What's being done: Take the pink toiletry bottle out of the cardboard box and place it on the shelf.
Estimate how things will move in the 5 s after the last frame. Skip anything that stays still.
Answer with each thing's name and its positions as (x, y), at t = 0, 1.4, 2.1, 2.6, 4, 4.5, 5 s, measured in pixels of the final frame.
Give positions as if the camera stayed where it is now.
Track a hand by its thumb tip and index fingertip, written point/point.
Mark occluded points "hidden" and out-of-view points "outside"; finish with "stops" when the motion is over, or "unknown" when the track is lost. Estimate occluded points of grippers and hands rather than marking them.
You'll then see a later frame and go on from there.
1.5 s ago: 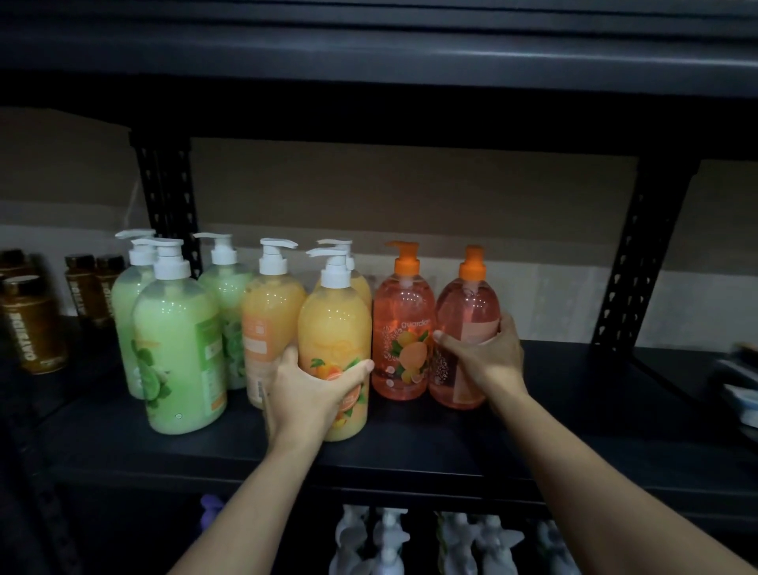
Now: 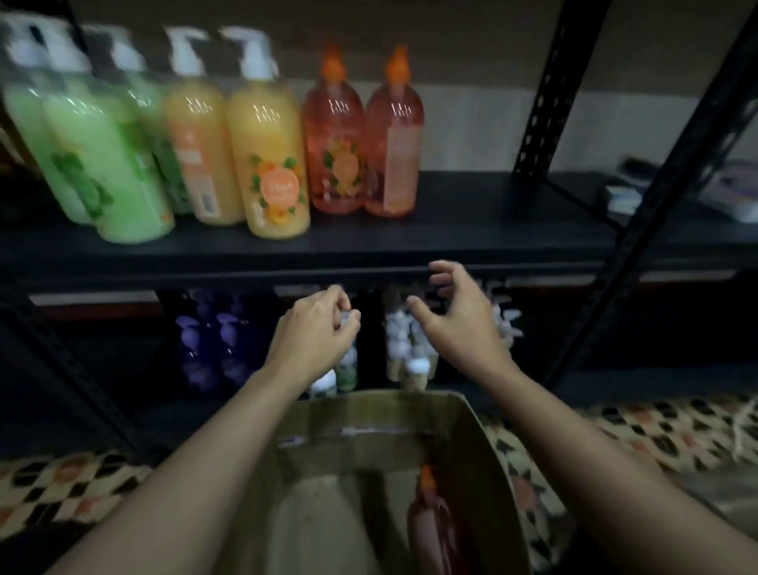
pink pump bottle with orange cap: (432, 533) (430, 559) (431, 569) (437, 489) (459, 130) (454, 144) (454, 147)
left hand: (358, 308)/(346, 310) (396, 424)/(384, 410) (383, 411)/(373, 409) (368, 395)/(358, 392) (415, 242)/(367, 224) stops
right hand: (409, 298)/(431, 266) (410, 562)/(427, 547) (396, 566)/(418, 541) (405, 484)/(436, 428) (428, 154)/(476, 136) (427, 162)/(477, 143) (423, 174)/(474, 151)

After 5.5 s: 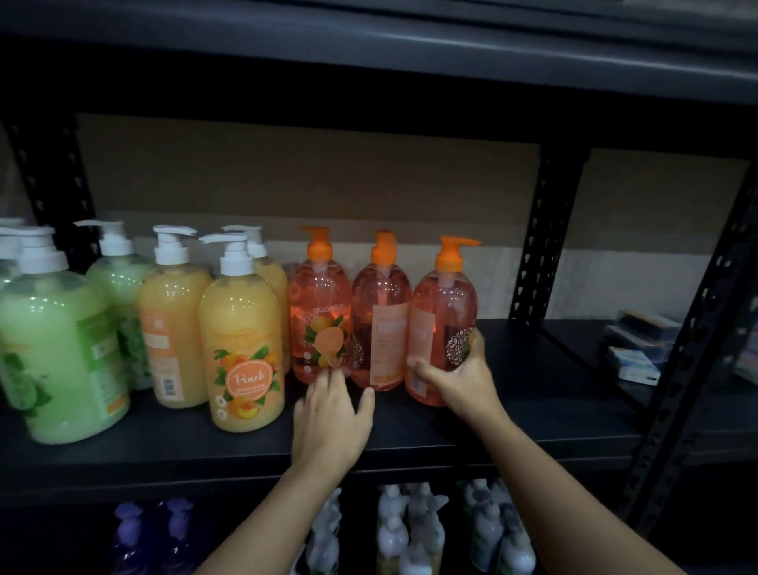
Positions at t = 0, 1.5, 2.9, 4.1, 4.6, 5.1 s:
pink pump bottle with orange cap: (380, 325) (388, 317) (459, 316) stops
pink pump bottle with orange cap: (441, 336) (512, 318) stops
left hand: (372, 382)/(347, 367) (408, 357)/(355, 332) (475, 349)/(426, 323) (484, 371)/(445, 321) (466, 369)/(456, 321) (511, 357)/(439, 329)
right hand: (407, 362)/(458, 321) (487, 352)/(535, 320) (492, 361)/(533, 320) (494, 353)/(539, 330) (497, 364)/(525, 327) (495, 362)/(517, 331)

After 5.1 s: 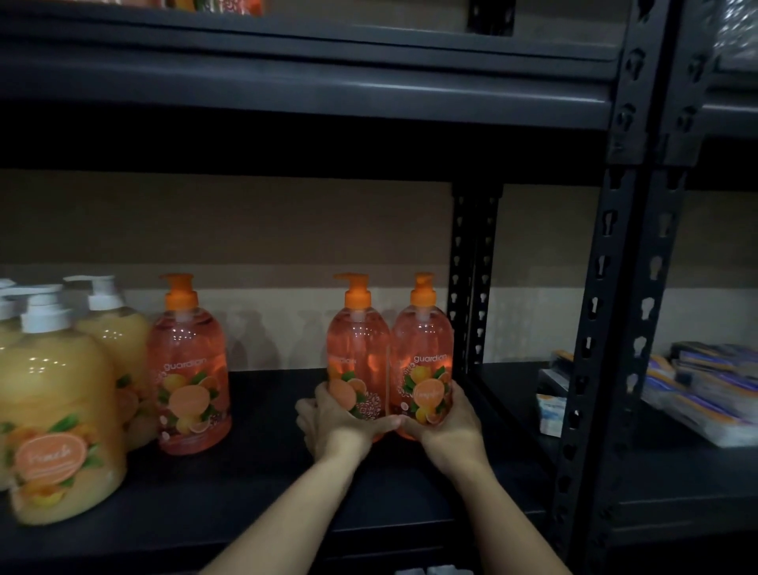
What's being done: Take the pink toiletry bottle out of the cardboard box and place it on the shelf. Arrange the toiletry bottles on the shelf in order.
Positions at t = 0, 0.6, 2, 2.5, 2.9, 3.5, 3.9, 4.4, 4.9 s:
pink pump bottle with orange cap: (188, 378) (188, 378) (188, 378) (188, 378) (188, 378) (189, 373) (213, 384) (298, 415) (413, 419)
pink pump bottle with orange cap: (420, 370) (423, 370) (425, 368) (434, 365) (448, 321) stops
left hand: (404, 417)/(334, 385) (385, 426)/(338, 388) (390, 429)/(337, 387) (364, 429)/(310, 386) (219, 500)/(189, 472) (211, 517)/(165, 497) (203, 503)/(169, 452) (230, 502)/(197, 459) (327, 486)/(295, 437)
right hand: (389, 423)/(426, 384) (391, 422)/(425, 383) (400, 417)/(428, 384) (389, 401)/(462, 363) (217, 425)/(265, 384) (150, 424)/(215, 381) (169, 445)/(236, 395) (247, 486)/(312, 430) (372, 475)/(439, 418)

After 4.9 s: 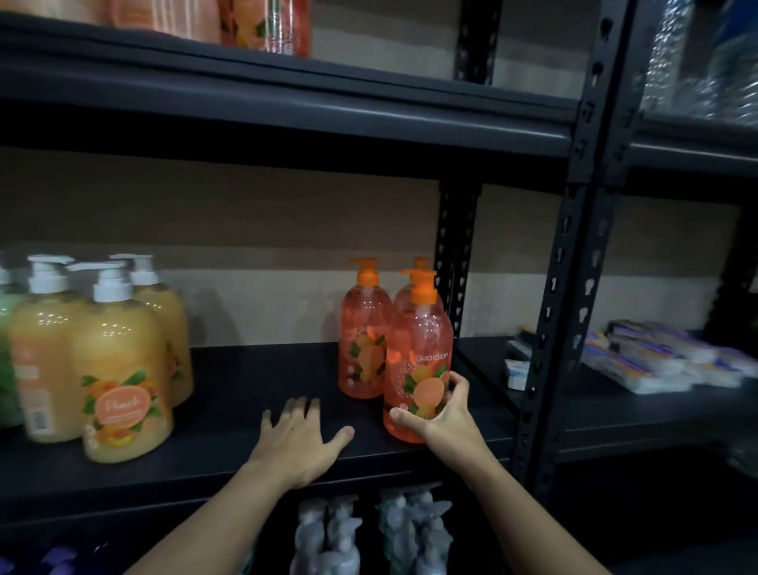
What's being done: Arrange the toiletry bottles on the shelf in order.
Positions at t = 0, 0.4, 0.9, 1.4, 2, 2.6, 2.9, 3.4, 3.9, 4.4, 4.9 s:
pink pump bottle with orange cap: (418, 370) (416, 361) stops
yellow peach pump bottle: (121, 378) (121, 378) (121, 378) (121, 378) (121, 378) (121, 378) (127, 376) (199, 372) (264, 340) stops
yellow peach pump bottle: (169, 338) (169, 338) (169, 338) (169, 338) (169, 338) (169, 338) (169, 338) (169, 338) (169, 338) (148, 344) (155, 344)
left hand: (350, 424)/(316, 392) (353, 422)/(318, 394) (355, 422)/(320, 394) (356, 421)/(320, 394) (345, 418)/(332, 392) (87, 397)/(84, 382) (78, 401)/(91, 383) (114, 407)/(102, 384) (145, 398)/(112, 376) (180, 384)/(121, 378) (204, 371)/(124, 373)
right hand: (390, 410)/(438, 369) (391, 397)/(438, 359) (379, 389)/(434, 362) (380, 388)/(432, 364) (382, 394)/(458, 354) (164, 408)/(210, 359) (65, 427)/(159, 360) (150, 415)/(220, 362) (224, 373)/(281, 338) (231, 380)/(282, 339) (231, 381)/(280, 341)

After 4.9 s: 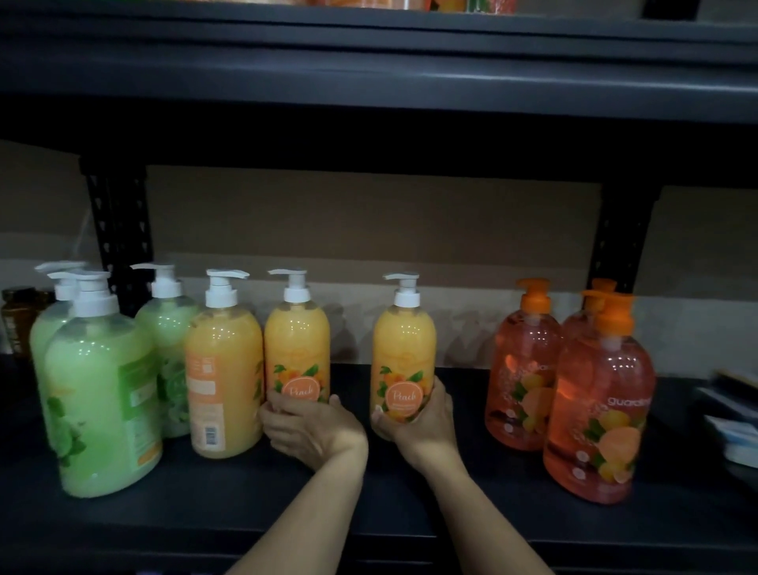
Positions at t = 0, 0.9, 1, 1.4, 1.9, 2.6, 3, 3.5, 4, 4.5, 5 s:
yellow peach pump bottle: (403, 370) (403, 370) (404, 370) (400, 369) (402, 367) (404, 367) (404, 368) (418, 360) stops
yellow peach pump bottle: (297, 365) (341, 365) (341, 365) (336, 366) (338, 366) (339, 366) (339, 367) (317, 368) stops
yellow peach pump bottle: (224, 379) (224, 379) (224, 379) (224, 379) (224, 379) (224, 379) (224, 379) (224, 379) (226, 374) (230, 381) (337, 412)
left hand: (340, 398)/(268, 395) (367, 402)/(310, 388) (368, 404)/(312, 391) (374, 416)/(327, 384) (367, 428)/(324, 382) (366, 425)/(325, 379) (367, 425)/(326, 379) (234, 448)/(260, 441) (240, 487)/(197, 426) (243, 488)/(192, 437) (246, 498)/(203, 445)
right hand: (373, 414)/(419, 371) (371, 415)/(414, 372) (370, 414)/(413, 372) (371, 411)/(411, 376) (375, 409)/(412, 375) (374, 408)/(416, 375) (373, 410)/(418, 376) (391, 385)/(457, 365) (175, 445)/(259, 377) (190, 442)/(249, 390) (293, 478)/(351, 420)

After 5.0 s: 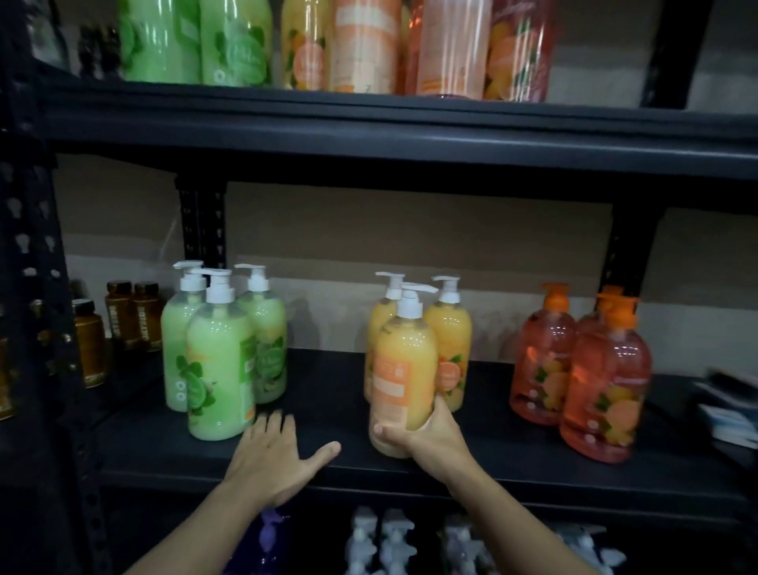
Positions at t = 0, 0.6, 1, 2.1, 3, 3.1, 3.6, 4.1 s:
yellow peach pump bottle: (403, 383) (435, 376) (432, 374) (421, 375) (425, 374) stops
left hand: (339, 442)/(289, 409) (393, 436)/(354, 403) (392, 435)/(354, 402) (388, 435)/(353, 403) (391, 434)/(354, 403) (389, 435)/(354, 404) (388, 434)/(354, 403) (389, 436)/(362, 405)
right hand: (373, 430)/(409, 392) (403, 416)/(448, 384) (396, 413)/(445, 380) (393, 418)/(450, 383) (393, 416)/(449, 382) (393, 416)/(448, 382) (395, 418)/(446, 382) (394, 425)/(464, 370)

